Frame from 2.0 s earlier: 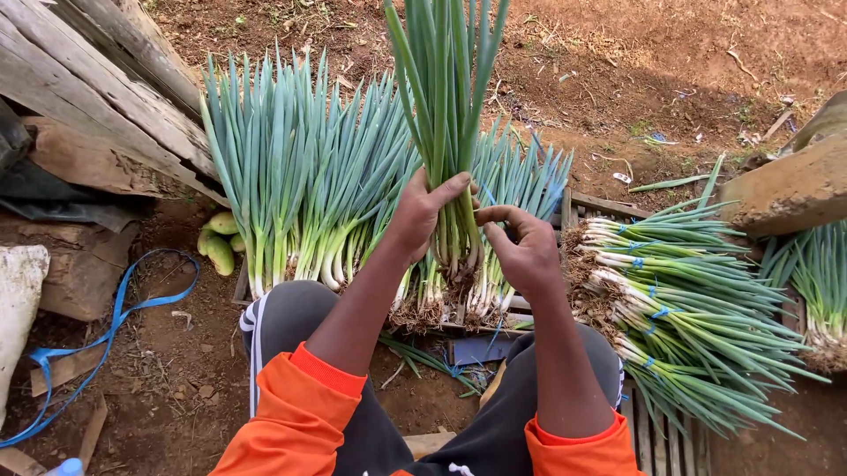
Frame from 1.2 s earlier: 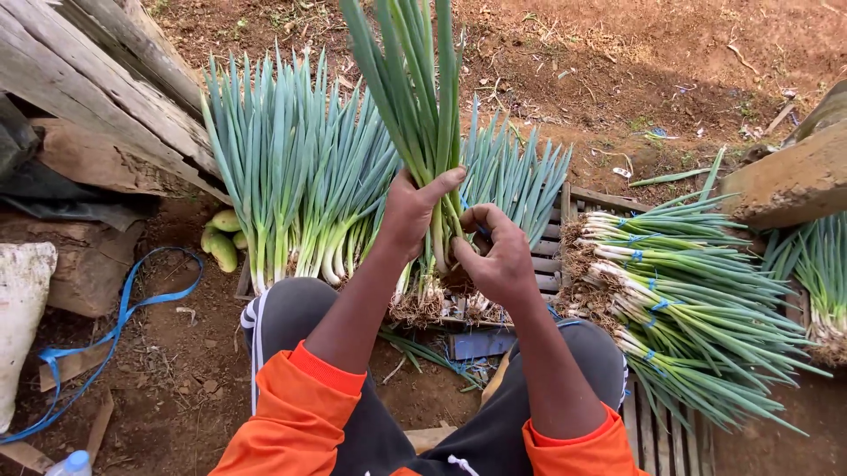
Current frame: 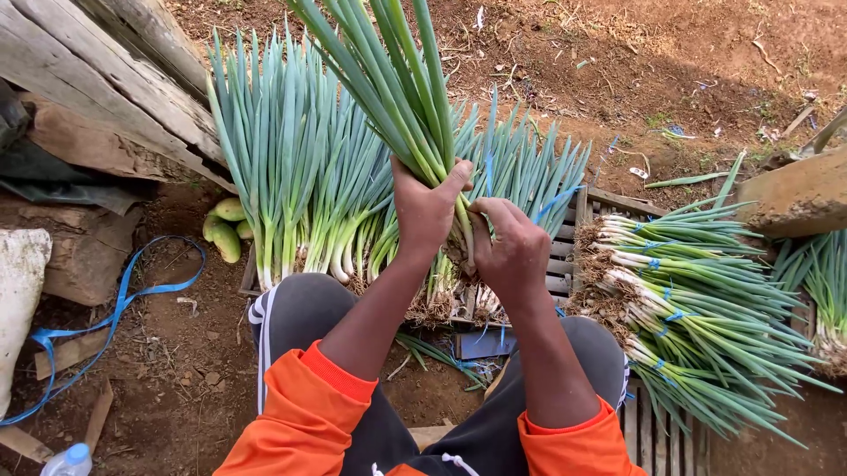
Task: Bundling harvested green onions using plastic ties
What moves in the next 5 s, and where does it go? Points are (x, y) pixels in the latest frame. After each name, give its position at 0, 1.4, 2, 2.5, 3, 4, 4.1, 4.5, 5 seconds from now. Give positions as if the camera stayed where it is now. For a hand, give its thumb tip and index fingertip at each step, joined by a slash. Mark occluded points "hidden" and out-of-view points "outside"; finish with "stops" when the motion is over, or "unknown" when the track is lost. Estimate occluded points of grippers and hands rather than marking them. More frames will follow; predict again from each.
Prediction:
bunch of green onions: (416, 122) (414, 130) (393, 126) (373, 119) (379, 120) (401, 115) (403, 116) (397, 124) (378, 109)
short blue plastic tie: (545, 209) (569, 242) (472, 205) (497, 234) (478, 230) (516, 196) (506, 203) (478, 221) (483, 232)
left hand: (471, 161)/(431, 147) (460, 177)/(411, 156) (452, 168)/(401, 149) (438, 165)/(382, 149) (437, 152)/(388, 140) (429, 128)/(392, 135) (434, 134)/(395, 140) (438, 136)/(388, 128) (410, 122)/(378, 118)
right hand: (470, 211)/(469, 212) (471, 231)/(471, 229) (486, 247)/(487, 244) (485, 250)/(486, 227) (480, 237)/(478, 239) (493, 240)/(492, 244) (474, 250)/(481, 258) (453, 266)/(465, 267) (495, 264)/(493, 276)

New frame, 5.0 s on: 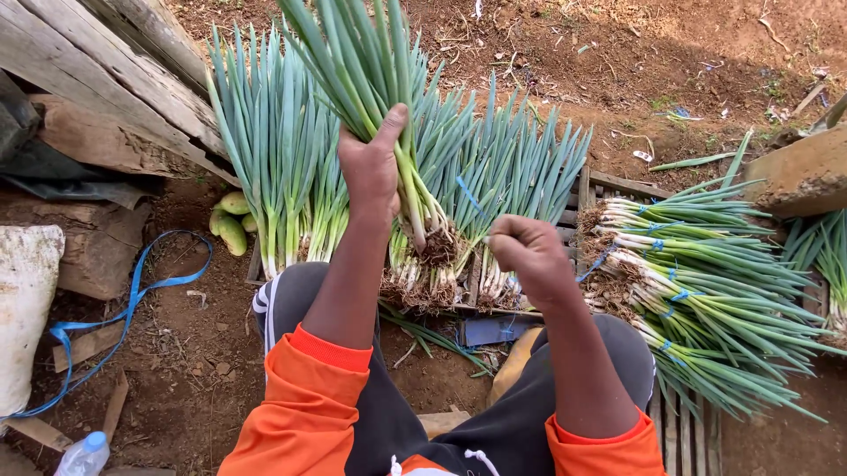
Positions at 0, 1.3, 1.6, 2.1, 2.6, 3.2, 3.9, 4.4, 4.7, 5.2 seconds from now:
bunch of green onions: (371, 93) (432, 119) (421, 119) (424, 119) (432, 126) (435, 129) (425, 125) stops
short blue plastic tie: (479, 212) (566, 302) (565, 305) (566, 305) (566, 304) (565, 304) (567, 303) (524, 216) (509, 203) (509, 206)
left hand: (402, 104)/(372, 102) (485, 152)/(448, 136) (478, 144)/(440, 131) (480, 150)/(438, 140) (484, 161)/(444, 148) (484, 162)/(443, 150) (470, 147)/(431, 146) (454, 147)/(421, 147) stops
right hand: (492, 243)/(490, 254) (457, 236)/(459, 231) stops

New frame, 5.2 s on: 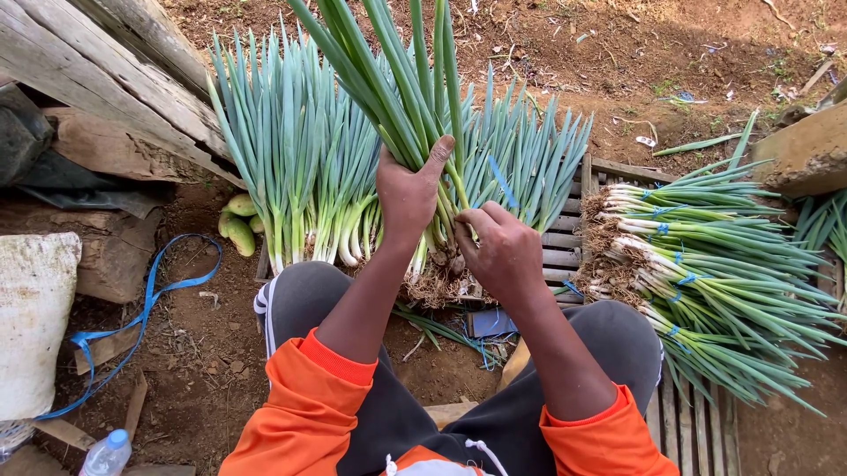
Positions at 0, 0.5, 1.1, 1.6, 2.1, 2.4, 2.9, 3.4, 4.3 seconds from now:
bunch of green onions: (414, 119) (420, 124) (435, 128) (451, 123) (406, 110) (390, 104) (400, 151) (429, 146) (489, 141)
short blue plastic tie: (507, 192) (525, 180) (489, 248) (579, 293) (570, 228) (595, 291) (581, 220) (572, 237) (495, 196)
left hand: (450, 135)/(420, 140) (457, 141)/(423, 140) (469, 150)/(451, 138) (490, 177)/(478, 175) (434, 143)/(449, 118) (394, 119)/(412, 83) (287, 100)/(303, 85) (505, 190)/(500, 190) (433, 169)/(481, 177)
right hand: (457, 222)/(459, 222) (468, 215)/(466, 213) (489, 198)/(492, 173) (489, 197)/(475, 193) (467, 230)/(472, 195) (449, 261)/(458, 216) (485, 258)/(492, 225) (471, 241)/(491, 219) (508, 196)/(509, 194)

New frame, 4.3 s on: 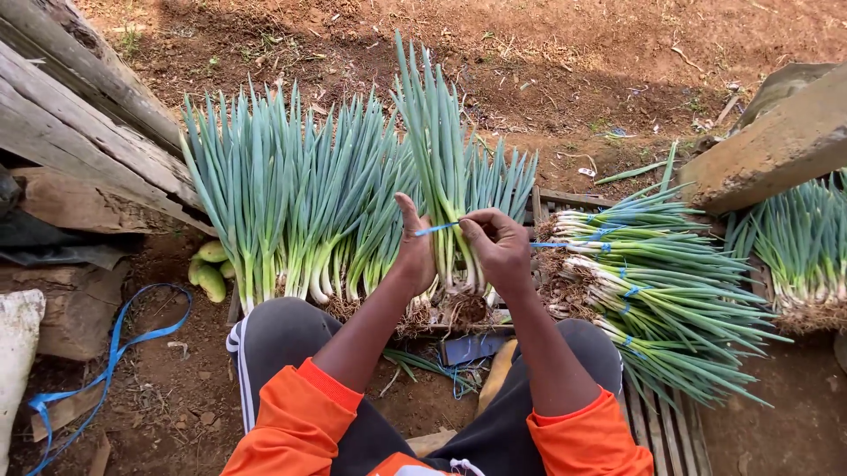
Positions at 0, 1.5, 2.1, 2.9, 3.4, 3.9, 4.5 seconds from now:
bunch of green onions: (441, 178) (442, 172) (464, 175) (425, 169) (463, 169) (493, 186) (491, 187)
short blue plastic tie: (450, 226) (440, 226) (456, 235) (435, 231) (447, 236) (458, 259) (418, 221)
left hand: (393, 205)/(439, 210) (460, 215)/(431, 214) (445, 217)/(454, 221) (402, 202)/(453, 217) (429, 200)/(467, 234) (455, 218)/(472, 264) (451, 228)/(442, 248)
right hand: (460, 225)/(461, 223) (462, 233)/(460, 230) (466, 238)/(466, 231) (453, 237)/(452, 238) (467, 232)/(470, 236) (456, 242)/(452, 241) (472, 220)/(463, 214)

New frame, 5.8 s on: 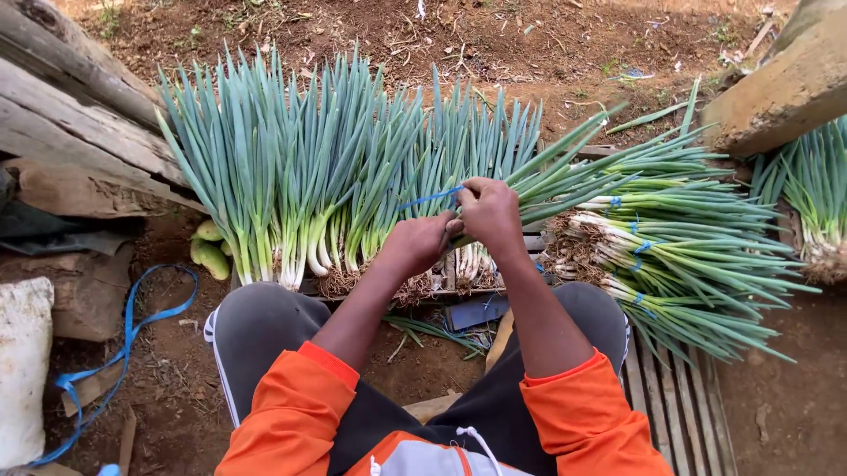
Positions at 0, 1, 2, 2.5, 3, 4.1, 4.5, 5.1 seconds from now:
bunch of green onions: (536, 192) (466, 156) (427, 147) (478, 156) (454, 151) (437, 154) (438, 162) (417, 178)
short blue plastic tie: (439, 197) (407, 234) (430, 218) (435, 237) (438, 229) (423, 239) (431, 230) (420, 217)
left hand: (453, 228)/(452, 222) (411, 182)/(423, 215) (388, 172)/(413, 211) (404, 172)/(431, 217) (418, 176)/(427, 210) (412, 180)/(420, 205) (413, 186)/(412, 218) (398, 176)/(410, 202)
right hand: (461, 193)/(453, 195) (418, 222)/(417, 222) (449, 201)/(442, 207) (444, 195)/(433, 194) (444, 195)/(433, 195) (448, 196)/(440, 201) (450, 201)/(443, 207) (444, 186)/(435, 193)

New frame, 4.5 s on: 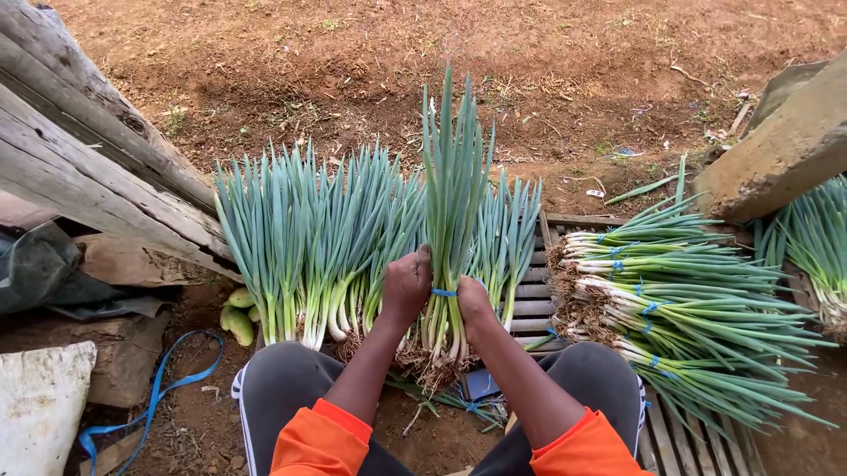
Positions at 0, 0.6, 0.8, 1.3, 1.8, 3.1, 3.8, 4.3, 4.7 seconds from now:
bunch of green onions: (449, 231) (430, 244) (430, 238) (420, 229) (398, 241) (443, 215) (449, 218) (457, 218) (463, 211)
short blue plastic tie: (443, 292) (433, 279) (425, 275) (427, 275) (425, 273) (461, 224) (474, 227) (491, 222) (486, 228)
left hand: (427, 251)/(426, 280) (414, 243)/(424, 266) (398, 238)/(419, 266) (387, 234)/(415, 267) (408, 242)/(411, 267) (446, 247)/(440, 239) (449, 249)/(446, 248) (446, 242)/(447, 245) (446, 242)/(447, 245)
right hand: (461, 266)/(455, 272) (454, 251)/(447, 258) (434, 268)/(450, 258) (421, 280)/(419, 265) (412, 277)/(404, 272) (442, 236)/(440, 236) (453, 239)/(452, 239) (461, 241)/(457, 239) (461, 243)/(461, 240)

